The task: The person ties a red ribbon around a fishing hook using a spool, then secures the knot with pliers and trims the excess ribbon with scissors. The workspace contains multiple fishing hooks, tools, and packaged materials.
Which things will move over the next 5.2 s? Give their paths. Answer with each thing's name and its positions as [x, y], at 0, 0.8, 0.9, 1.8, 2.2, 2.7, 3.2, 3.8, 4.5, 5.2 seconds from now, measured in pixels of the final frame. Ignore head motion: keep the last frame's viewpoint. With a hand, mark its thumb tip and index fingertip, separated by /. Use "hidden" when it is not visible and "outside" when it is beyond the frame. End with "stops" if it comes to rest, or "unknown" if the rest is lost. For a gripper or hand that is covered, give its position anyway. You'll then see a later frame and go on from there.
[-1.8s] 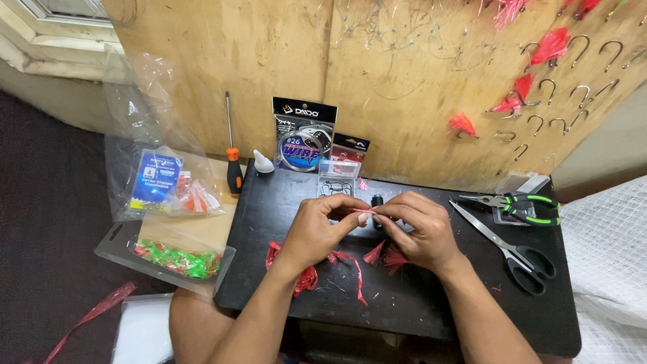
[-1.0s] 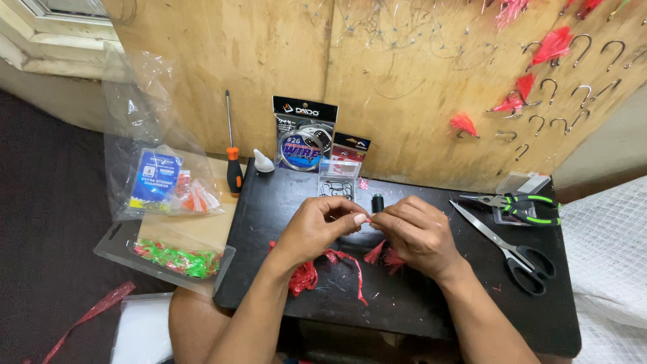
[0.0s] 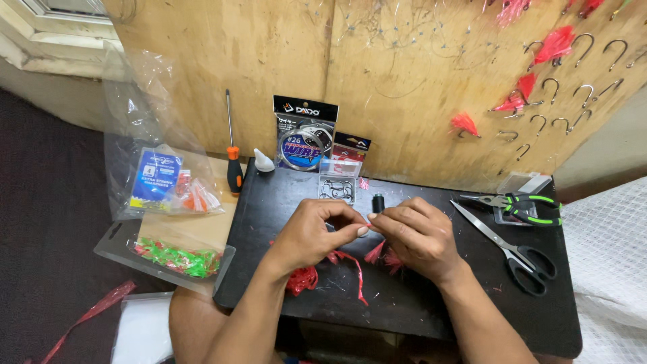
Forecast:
right hand: [375, 220]/[372, 221] [376, 220]/[376, 218] [377, 220]/[376, 219] [374, 223]/[374, 223] [376, 226]/[374, 230] [375, 224]/[374, 225] [382, 225]/[377, 233] [378, 223]/[378, 223] [379, 231]/[378, 234] [378, 237]/[377, 225]

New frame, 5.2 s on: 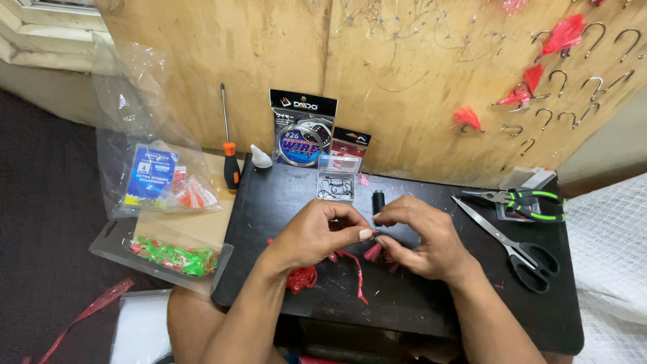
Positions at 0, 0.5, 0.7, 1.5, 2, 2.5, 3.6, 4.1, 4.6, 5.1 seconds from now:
fishing hook with red ribbon: [373, 233] [372, 236] [373, 239] [374, 230] [378, 219] [372, 209] [328, 195] [316, 196] [279, 187] [270, 187]
frayed red ribbon tuft: [391, 261] [391, 261] [391, 261] [391, 261] [391, 261] [391, 261] [391, 261] [391, 261] [376, 249] [386, 237]
left hand: [371, 232]/[371, 232] [368, 239]/[369, 236] [368, 242]/[369, 241] [371, 231]/[372, 229] [372, 223]/[374, 219] [371, 211]/[372, 210] [317, 201]/[322, 202] [309, 199]/[315, 200] [271, 182]/[278, 183] [265, 185]/[273, 188]
right hand: [379, 235]/[378, 222] [377, 233]/[375, 234] [377, 237]/[374, 237] [379, 232]/[377, 233] [387, 216]/[384, 209] [400, 217]/[401, 212] [421, 198]/[414, 191] [368, 224]/[367, 222] [387, 222]/[386, 220] [402, 196]/[394, 187]

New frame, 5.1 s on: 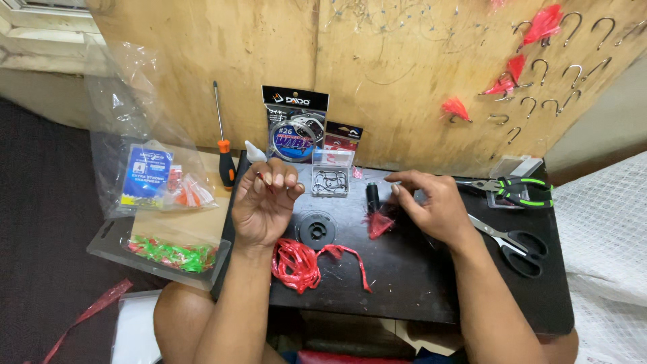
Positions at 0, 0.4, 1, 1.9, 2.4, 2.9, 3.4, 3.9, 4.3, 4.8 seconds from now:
fishing hook with red ribbon: [265, 182] [259, 183] [261, 182] [330, 187] [361, 207] [363, 205] [361, 201] stops
frayed red ribbon tuft: [379, 224] [360, 223] [349, 218] [355, 219] stops
left hand: [260, 180]/[268, 182] [250, 178]/[258, 182] [253, 178]/[260, 180] [327, 189]/[331, 187] [361, 210]/[360, 210] [364, 210]/[363, 210] [358, 204]/[357, 204] stops
right hand: [394, 187]/[387, 179] [394, 181]/[395, 176] [437, 178]/[433, 176] [441, 158]/[441, 166] [378, 202]/[375, 180] [369, 203]/[363, 196] [368, 201]/[366, 202] [367, 204]/[367, 202] [366, 209]/[364, 203] [382, 199]/[383, 199]

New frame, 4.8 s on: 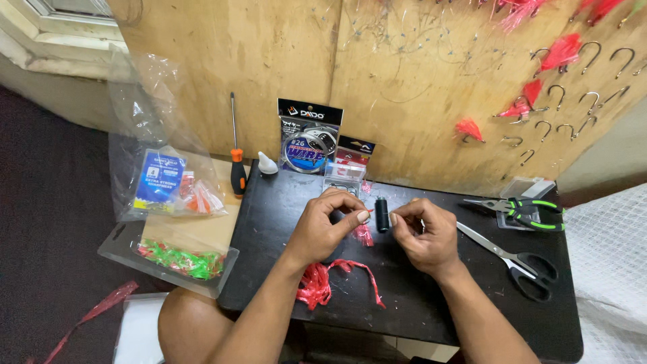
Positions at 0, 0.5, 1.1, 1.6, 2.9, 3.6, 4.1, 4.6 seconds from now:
right hand: [392, 214]/[392, 215] [385, 213]/[388, 214] [383, 212]/[384, 214] [379, 213]/[381, 212] [371, 227]/[377, 222] [381, 210]/[384, 212] [377, 210]/[375, 209] [374, 213]/[373, 208]

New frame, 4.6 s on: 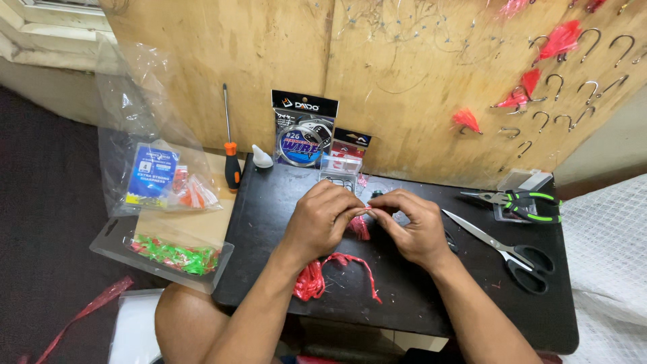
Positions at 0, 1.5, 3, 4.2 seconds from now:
left hand: [365, 208]/[363, 209] [339, 183]/[338, 183] [366, 215]/[364, 216] [367, 218]/[367, 216]

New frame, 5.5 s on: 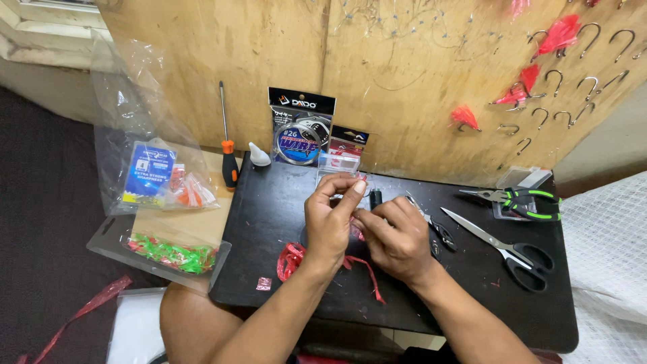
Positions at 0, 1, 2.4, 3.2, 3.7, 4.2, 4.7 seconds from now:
fishing hook with red ribbon: [361, 180] [372, 203] [380, 195] [376, 190] [384, 192] [384, 217] [366, 199]
left hand: [363, 182]/[361, 182] [371, 206]/[370, 203] [374, 192]/[371, 195] [372, 186]/[371, 188] [371, 205]/[375, 207] [379, 211]/[382, 216] [360, 193]/[360, 198]
right hand: [357, 218]/[354, 215] [401, 187]/[393, 188] [395, 188]/[395, 170] [378, 196]/[377, 191] [396, 195]/[393, 200] [377, 200]/[373, 202] [374, 205]/[373, 201]

